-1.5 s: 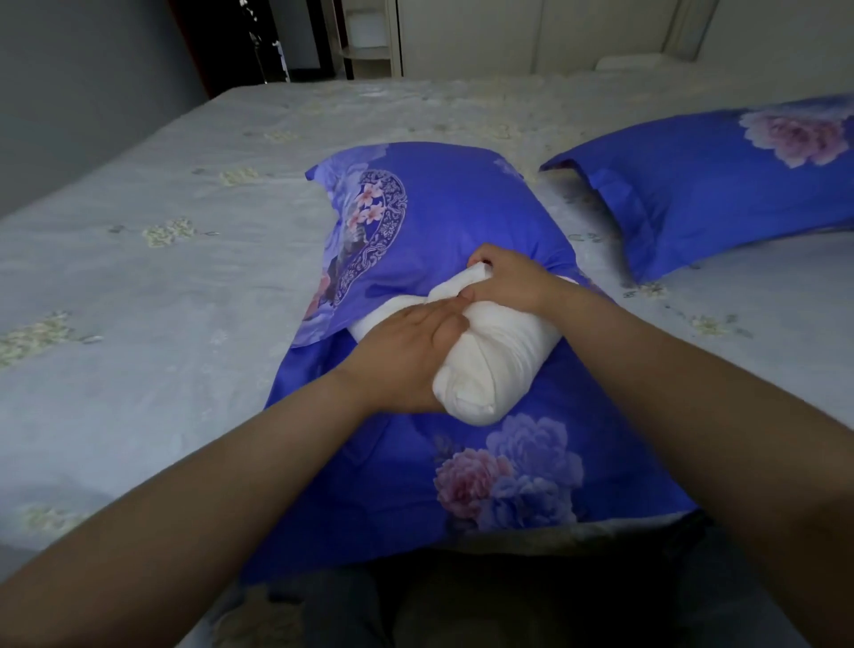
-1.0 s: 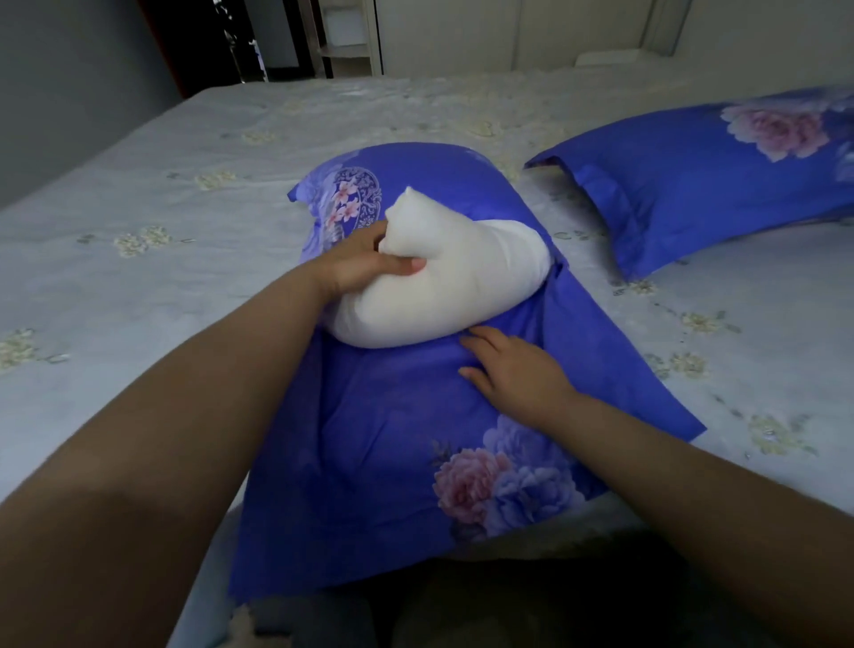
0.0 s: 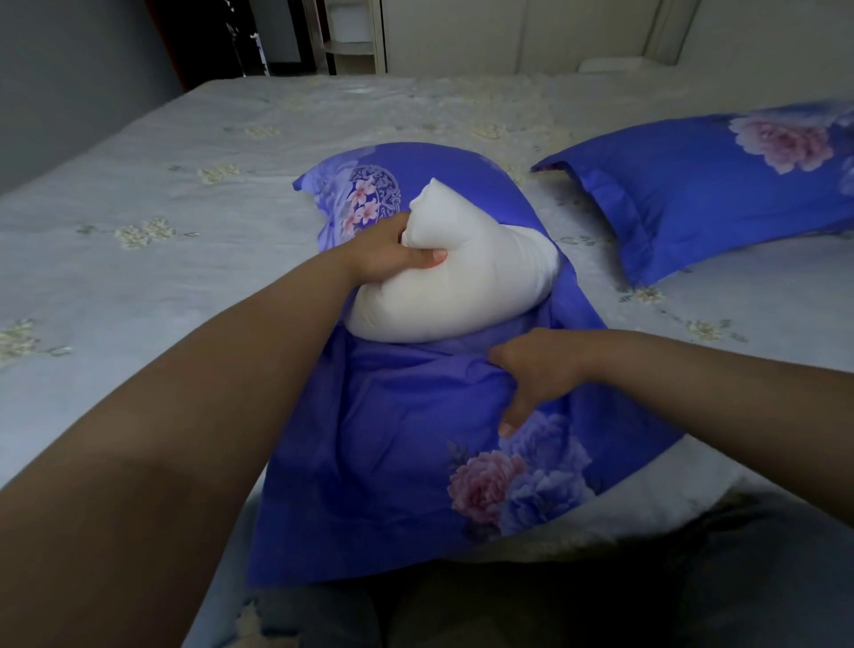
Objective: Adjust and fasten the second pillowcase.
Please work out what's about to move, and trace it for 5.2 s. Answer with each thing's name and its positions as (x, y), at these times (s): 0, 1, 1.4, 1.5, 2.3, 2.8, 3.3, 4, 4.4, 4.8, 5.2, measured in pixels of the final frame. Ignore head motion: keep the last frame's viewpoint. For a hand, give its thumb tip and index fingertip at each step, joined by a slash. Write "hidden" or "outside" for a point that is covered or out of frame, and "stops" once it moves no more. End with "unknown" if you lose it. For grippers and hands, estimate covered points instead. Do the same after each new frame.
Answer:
blue floral pillowcase: (434, 361) (441, 302) (460, 273) (457, 271) (482, 307) (465, 286) (446, 268) (491, 328) (460, 329) (466, 328) (472, 336)
white pillow insert: (456, 274) (466, 240) (446, 245) hidden hidden hidden hidden hidden hidden hidden hidden
left hand: (448, 256)/(444, 229) (468, 270)/(467, 249) (461, 292)/(469, 292) (473, 257)/(465, 294) (437, 289)/(399, 293) (379, 195)/(375, 212) (538, 374)/(520, 315) (527, 368)/(475, 318) (579, 420)/(531, 359) (552, 395)/(518, 411) (569, 406)/(555, 387)
right hand: (495, 433)/(502, 389) (496, 272)/(492, 265) (511, 220)/(516, 223) (496, 218)/(513, 219) (539, 297)/(577, 292) (557, 280)/(570, 274) (559, 376)/(568, 375) (549, 431)/(571, 431) (609, 394)/(616, 414) (616, 396)/(573, 390) (640, 426)/(616, 419)

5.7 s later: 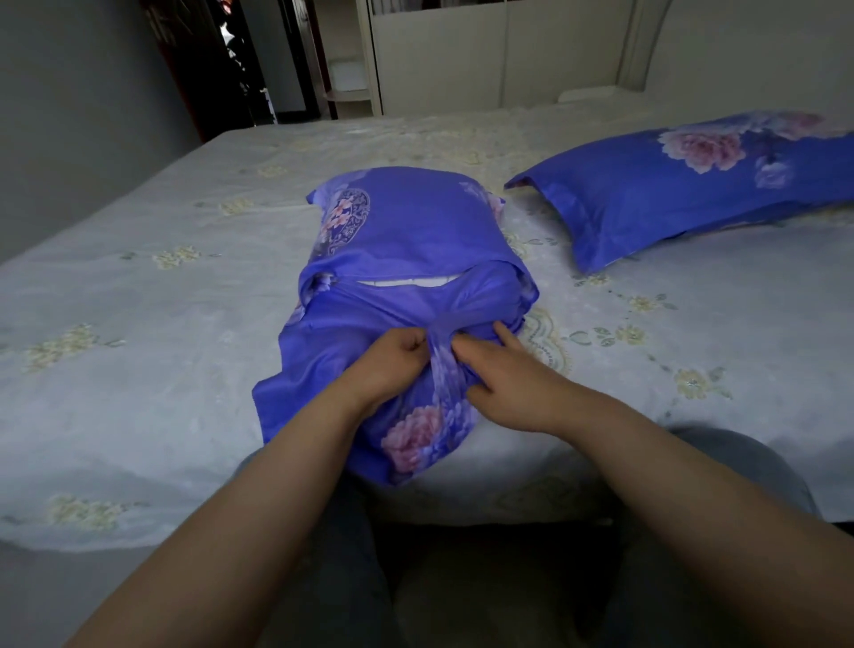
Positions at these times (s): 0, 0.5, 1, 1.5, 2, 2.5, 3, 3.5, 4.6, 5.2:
blue floral pillowcase: (407, 305) (394, 301) (412, 303) (388, 294) (458, 307) (416, 314) (452, 304) (472, 315) (450, 299) (448, 305)
white pillow insert: (411, 282) (388, 281) (409, 280) (385, 268) (378, 271) (434, 293) hidden hidden hidden hidden
left hand: (432, 346)/(451, 354) (363, 293)/(364, 322) (398, 313)/(389, 318) (494, 295)/(463, 266) (467, 244)/(454, 256) (505, 285)/(484, 294) (473, 260)/(445, 258) (463, 258)/(458, 251) (550, 302)/(535, 311) (510, 298)/(531, 310)
right hand: (469, 382)/(443, 353) (435, 369)/(408, 336) (499, 409)/(531, 414) (496, 366)/(490, 344) (507, 292)/(522, 265) (519, 251)/(513, 263) (486, 297)/(489, 272) (535, 325)/(537, 356) (560, 343)/(574, 338) (530, 307)/(534, 311)

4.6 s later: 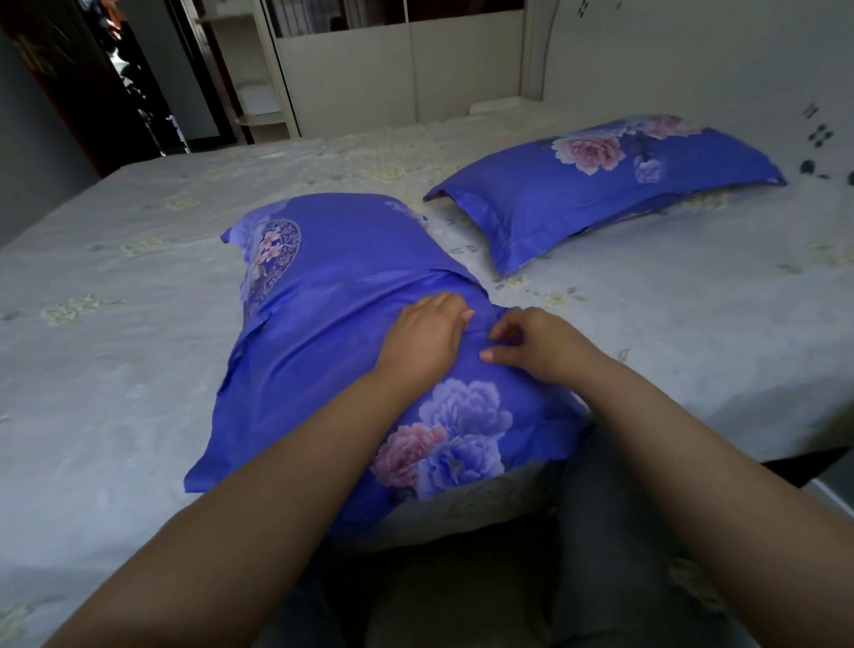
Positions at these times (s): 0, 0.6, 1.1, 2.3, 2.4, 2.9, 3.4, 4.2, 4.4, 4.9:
blue floral pillowcase: (367, 321) (365, 327) (428, 287) (420, 301) (418, 298) (419, 294) (411, 299) (412, 297) (390, 278) (387, 308)
left hand: (462, 311)/(452, 321) (425, 313)/(447, 321) (422, 328)/(412, 312) (383, 346)/(382, 364) (400, 343)/(396, 365) (408, 344)/(392, 363) (409, 387)/(390, 386) (426, 446)/(424, 426) (414, 440)/(423, 433) (328, 422)/(345, 417)
right hand: (478, 349)/(491, 342) (444, 319)/(450, 322) (531, 237)/(551, 236) (431, 371)/(446, 378) (442, 354)/(455, 357) (428, 364)/(433, 371) (417, 350)/(436, 342) (426, 304)/(451, 290) (385, 319)/(390, 284) (355, 285)/(377, 268)

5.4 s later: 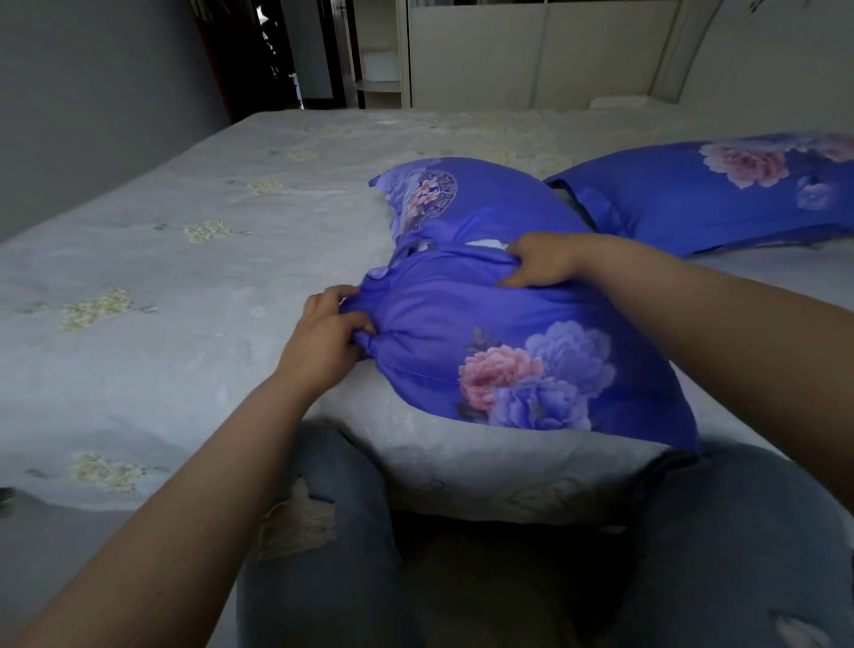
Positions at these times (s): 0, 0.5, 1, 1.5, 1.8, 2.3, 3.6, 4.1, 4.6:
blue floral pillowcase: (487, 287) (466, 279) (486, 263) (483, 292) (496, 293) (499, 290) (496, 292) stops
left hand: (364, 357)/(367, 344) (387, 327)/(356, 335) (351, 300)/(340, 316) (350, 329)/(349, 317) (476, 280)/(476, 242) (456, 272)/(460, 252) (450, 230)/(437, 221) (408, 247)/(408, 233) (388, 244)/(394, 247)
right hand: (489, 283)/(516, 272) (480, 263)/(495, 234) (519, 358)/(507, 293) (504, 347)/(500, 313) (530, 280)/(524, 245) (553, 273)/(566, 244) (577, 249)/(577, 244) (605, 283)/(616, 266) (629, 252)/(634, 238)

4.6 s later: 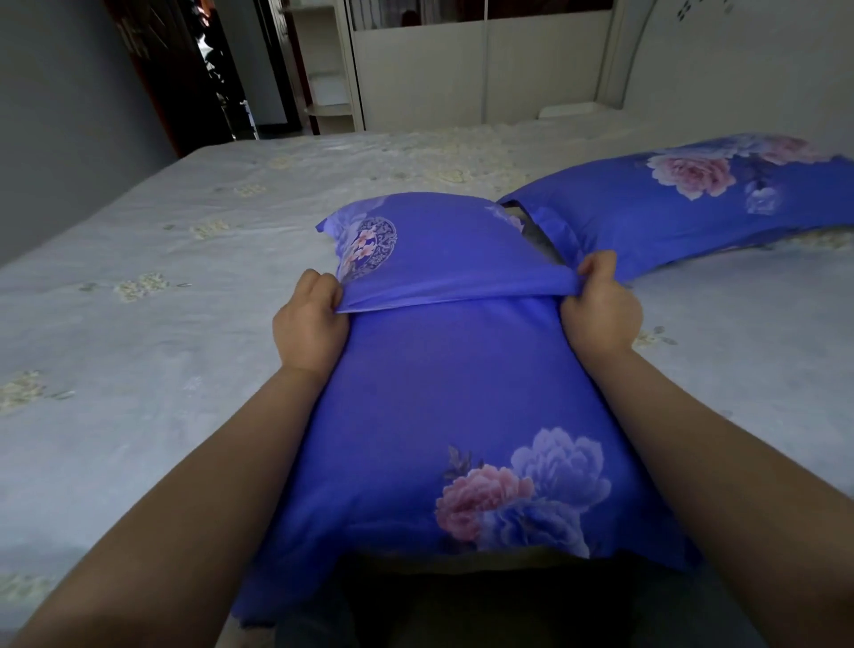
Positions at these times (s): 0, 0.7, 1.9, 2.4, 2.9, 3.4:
blue floral pillowcase: (454, 347) (458, 362) (455, 364) (461, 374) (453, 376) (345, 231)
left hand: (327, 303)/(333, 307) (304, 346)/(311, 342) (303, 429)/(306, 436) (279, 385)/(274, 385) (387, 354)/(366, 378) (340, 115)/(344, 107)
right hand: (587, 288)/(589, 272) (608, 322)/(619, 318) (616, 381)/(617, 421) (652, 389)/(662, 356) (536, 355)/(563, 336) (409, 322)/(435, 249)

